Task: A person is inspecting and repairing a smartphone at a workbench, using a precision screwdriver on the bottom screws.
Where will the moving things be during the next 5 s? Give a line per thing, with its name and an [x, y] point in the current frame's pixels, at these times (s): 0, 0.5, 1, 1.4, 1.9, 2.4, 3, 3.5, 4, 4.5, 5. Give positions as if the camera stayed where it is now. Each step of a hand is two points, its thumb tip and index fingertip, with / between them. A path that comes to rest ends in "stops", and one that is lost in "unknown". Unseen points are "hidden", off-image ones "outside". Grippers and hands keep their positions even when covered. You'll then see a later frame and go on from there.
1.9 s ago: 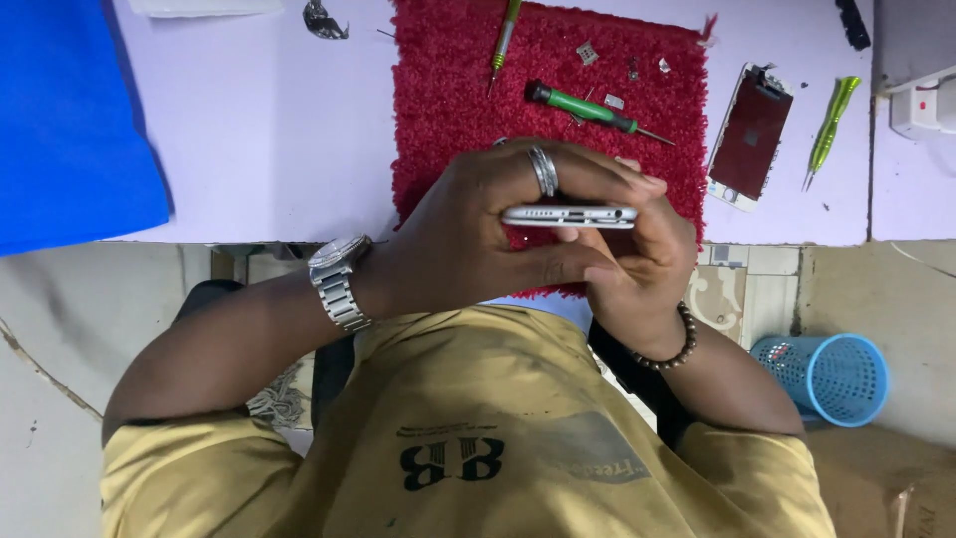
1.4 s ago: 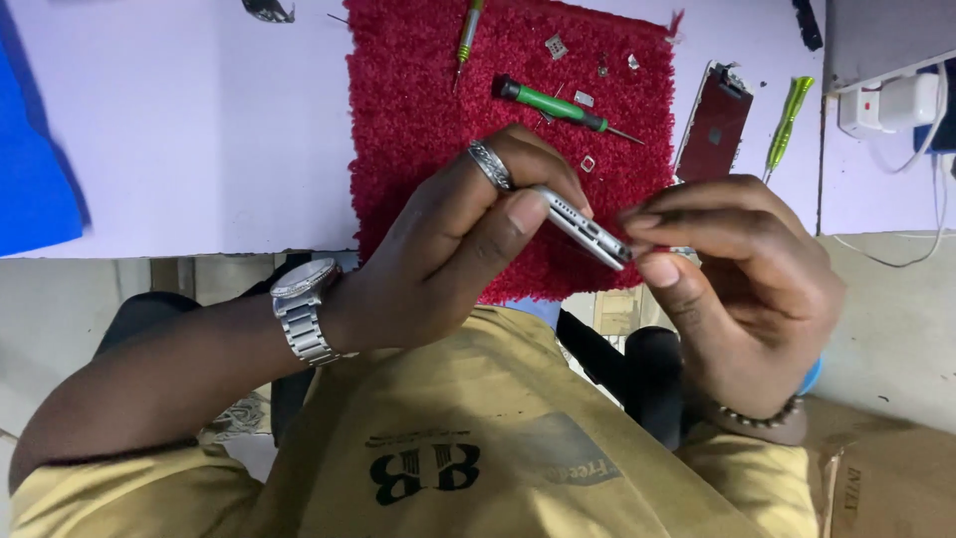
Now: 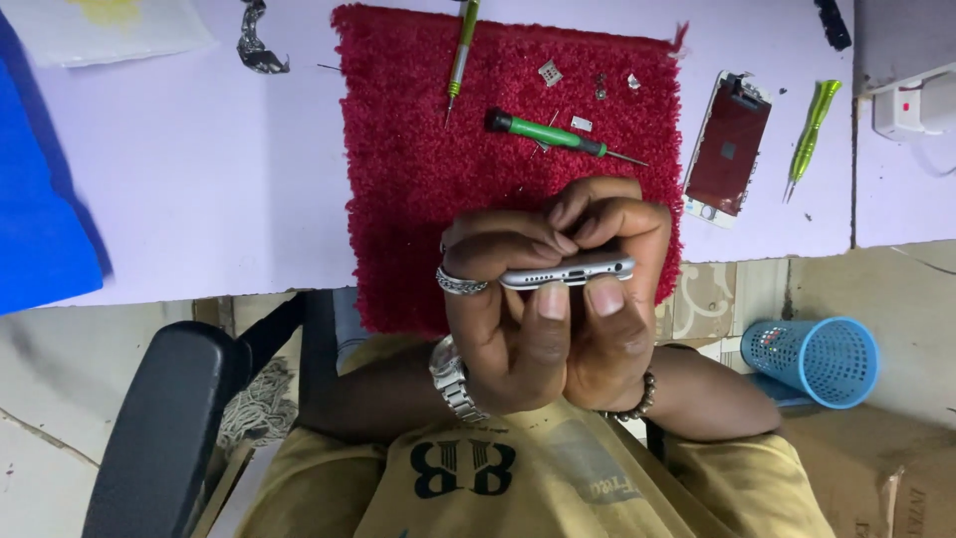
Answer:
white and silver smartphone: [566, 273] [572, 271] [562, 249] [561, 257] [564, 259] [536, 248] [546, 282] [465, 214] [523, 242] [559, 244] [572, 257]
left hand: [566, 257]/[569, 223] [570, 271]/[563, 239] [545, 261]/[539, 236] [545, 261]/[543, 244] [543, 265]/[550, 247] [520, 261]/[539, 225] [524, 272]/[550, 273] [430, 203]/[425, 177] [402, 230]/[405, 201] [505, 248]/[484, 217] [527, 268]/[506, 226]
right hand: [604, 286]/[589, 244] [607, 283]/[594, 249] [603, 258]/[597, 234] [600, 261]/[599, 239] [603, 264]/[597, 241] [540, 252]/[543, 224] [553, 257]/[538, 253] [484, 245]/[497, 209] [531, 266]/[572, 235] [577, 283]/[667, 216] [607, 284]/[648, 237]

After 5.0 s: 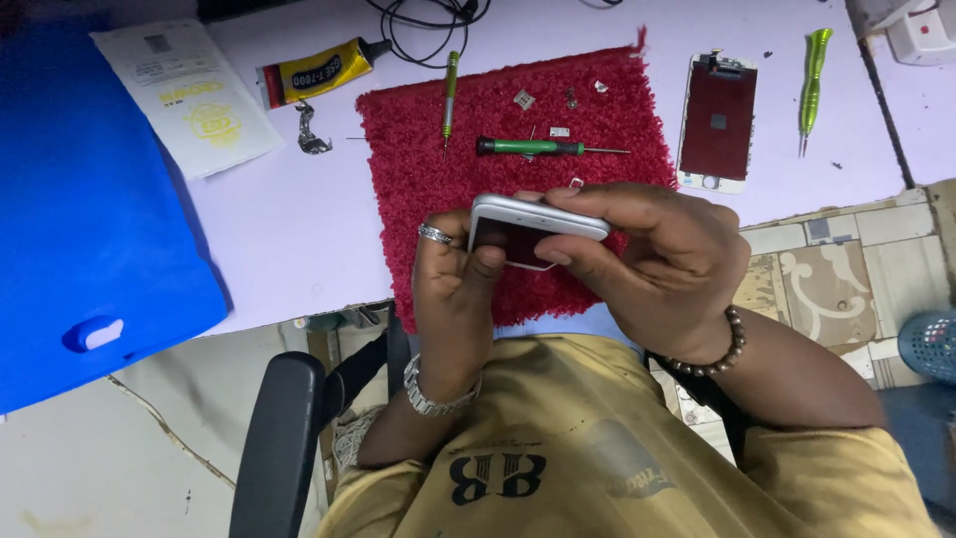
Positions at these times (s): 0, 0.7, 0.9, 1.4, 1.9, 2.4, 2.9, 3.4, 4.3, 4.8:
white and silver smartphone: [527, 232] [469, 230] [430, 225] [429, 267] [421, 227] [397, 244] [385, 262] [432, 276] [440, 275] [447, 263]
left hand: [494, 247]/[488, 223] [388, 200]/[508, 184] [350, 211]/[451, 173] [339, 256]/[455, 188] [338, 223]/[446, 163] [337, 223]/[412, 188] [323, 266]/[353, 213] [387, 306]/[360, 252] [392, 314]/[366, 258] [385, 302]/[359, 195]
right hand: [547, 243]/[570, 198] [529, 200]/[511, 111] [521, 250]/[516, 179] [535, 301]/[515, 249] [483, 327]/[485, 220] [463, 312]/[453, 295] [459, 336]/[455, 293] [488, 307]/[494, 295] [493, 309]/[497, 305] [498, 290]/[498, 297]

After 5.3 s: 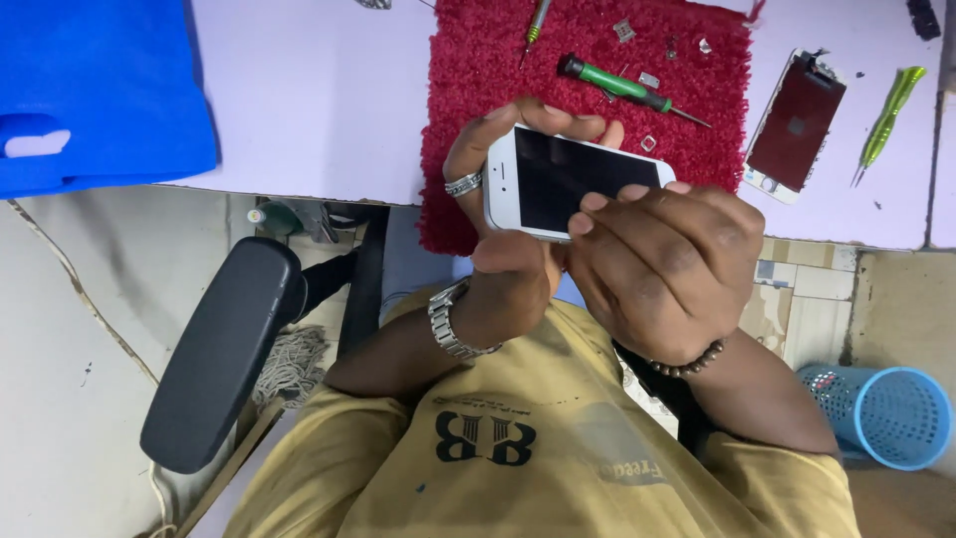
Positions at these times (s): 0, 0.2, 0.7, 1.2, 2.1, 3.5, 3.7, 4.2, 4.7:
white and silver smartphone: [575, 182] [584, 186] [604, 174] [546, 171] [553, 172] [642, 187] [659, 199] [648, 211] [652, 236]
left hand: [491, 268]/[509, 126] [484, 269]/[516, 137] [544, 177]/[547, 87] [517, 182]/[520, 163] [526, 159]/[531, 159] [573, 195]/[581, 179] [596, 210]/[613, 167] [610, 213]/[619, 189] [613, 238]/[633, 218]
right hand: [573, 218]/[581, 230] [572, 238]/[580, 235] [561, 228]/[557, 233] [569, 177]/[579, 166] [554, 180]/[551, 160] [634, 197]/[666, 159] [648, 203]/[667, 180] [662, 224]/[662, 197] [654, 245]/[660, 229]

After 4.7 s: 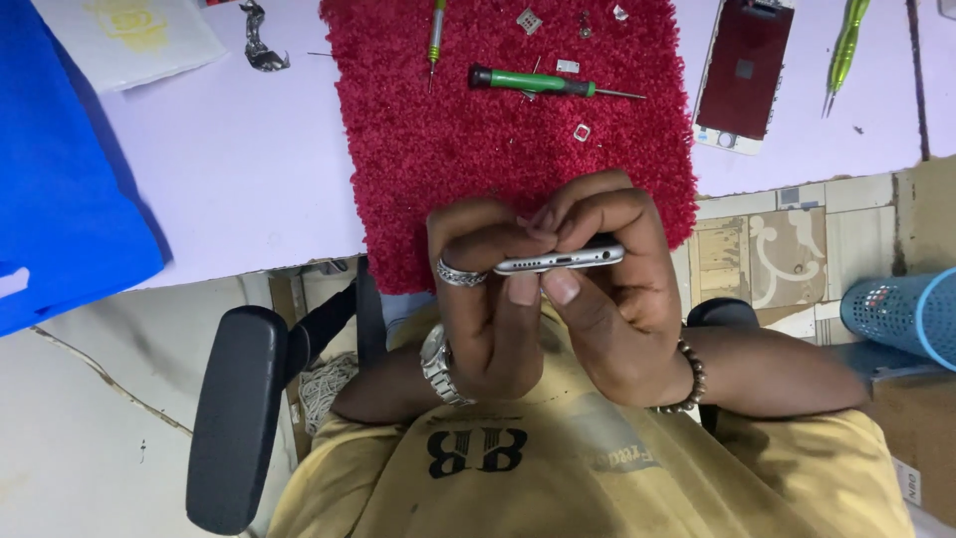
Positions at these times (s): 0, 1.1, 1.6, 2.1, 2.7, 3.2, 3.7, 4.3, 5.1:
white and silver smartphone: [560, 260] [556, 258] [551, 257] [545, 225] [529, 259] [531, 264] [548, 235] [540, 252] [505, 311]
left hand: [518, 272]/[537, 245] [538, 269]/[534, 248] [530, 273]/[528, 248] [520, 239]/[520, 209] [497, 255]/[507, 242] [507, 256]/[509, 249] [517, 239]/[513, 196] [510, 263]/[529, 269] [529, 195]/[544, 164]
right hand: [562, 270]/[571, 247] [586, 266]/[569, 240] [577, 263]/[563, 238] [569, 238]/[556, 204] [550, 256]/[547, 233] [554, 262]/[547, 238] [564, 239]/[565, 218] [593, 266]/[573, 267] [522, 333]/[512, 307]

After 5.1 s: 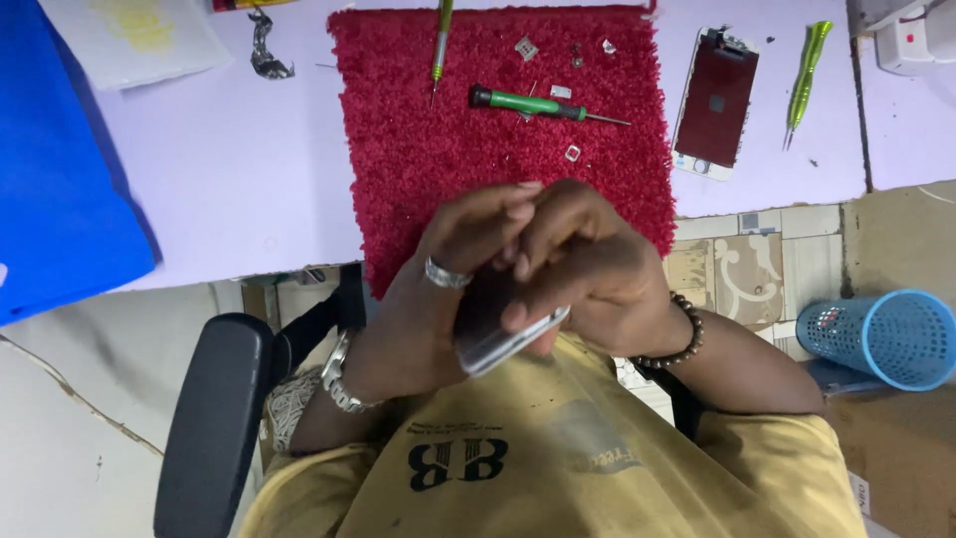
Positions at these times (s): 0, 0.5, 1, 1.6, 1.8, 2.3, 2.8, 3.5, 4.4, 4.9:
white and silver smartphone: [505, 320] [390, 191] [460, 219] [477, 221] [483, 230] [483, 231] [481, 233] [480, 230] [489, 236] [491, 238]
lime green metal precision screwdriver: [804, 81] [804, 81] [804, 81] [802, 7] [762, 205] [664, 169] [661, 168] [628, 220] [612, 174] [591, 168]
left hand: [525, 211]/[538, 183] [441, 190]/[397, 95] [451, 349]/[493, 146] [518, 251]/[520, 165] [519, 256]/[519, 177] [514, 251]/[519, 171] [511, 252]/[517, 172] [511, 251]/[512, 171] [514, 257]/[511, 175] [520, 257]/[518, 177]
right hand: [528, 339]/[520, 313] [499, 8]/outside [838, 43]/[831, 30] [771, 49]/[811, 6] [676, 248]/[649, 191] [645, 168]/[635, 105] [610, 158]/[570, 174] [546, 248]/[548, 196] [575, 165]/[568, 152] [531, 233]/[615, 11]

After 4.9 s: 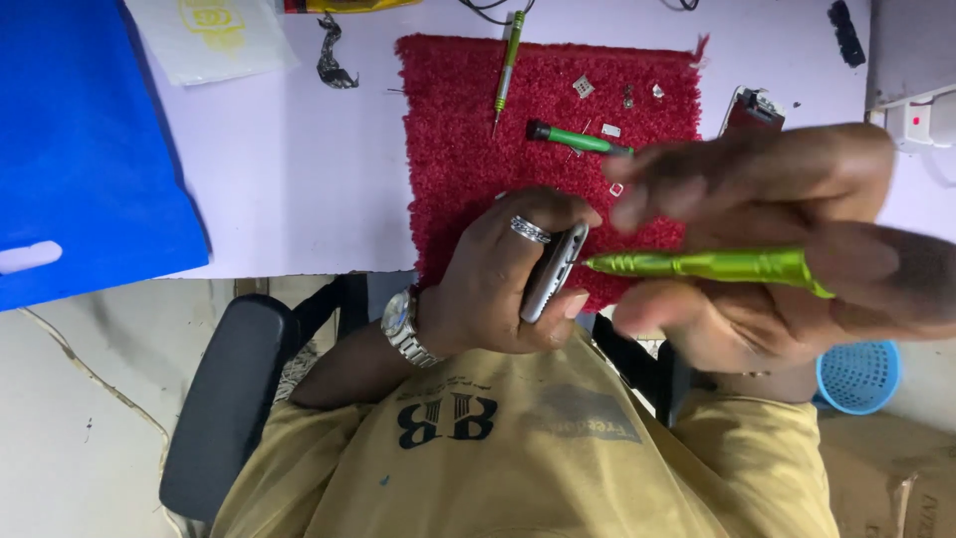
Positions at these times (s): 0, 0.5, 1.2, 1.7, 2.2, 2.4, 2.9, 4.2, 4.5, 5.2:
white and silver smartphone: [554, 272] [554, 274] [556, 271] [552, 274] [554, 274] [551, 275] [553, 274] [554, 276] [551, 278] [488, 322]
lime green metal precision screwdriver: [710, 265] [710, 260] [706, 253] [705, 246] [759, 229] [728, 227] [731, 229] [689, 287] [786, 331] [623, 223]
left hand: [578, 291]/[588, 221] [582, 294]/[583, 222] [577, 292]/[581, 216] [580, 292]/[600, 220] [579, 295]/[585, 224] [577, 295]/[590, 229] [579, 296]/[588, 224] [573, 297]/[582, 227] [572, 303]/[587, 230] [517, 356]/[528, 249]
right hand: [640, 305]/[803, 193] [672, 259]/[613, 261] [679, 283]/[943, 260] [698, 262]/[891, 225] [714, 252]/[908, 173] [694, 241]/[848, 156] [689, 245]/[865, 151] [657, 314]/[633, 266] [763, 329]/[719, 270] [699, 280]/[694, 286]

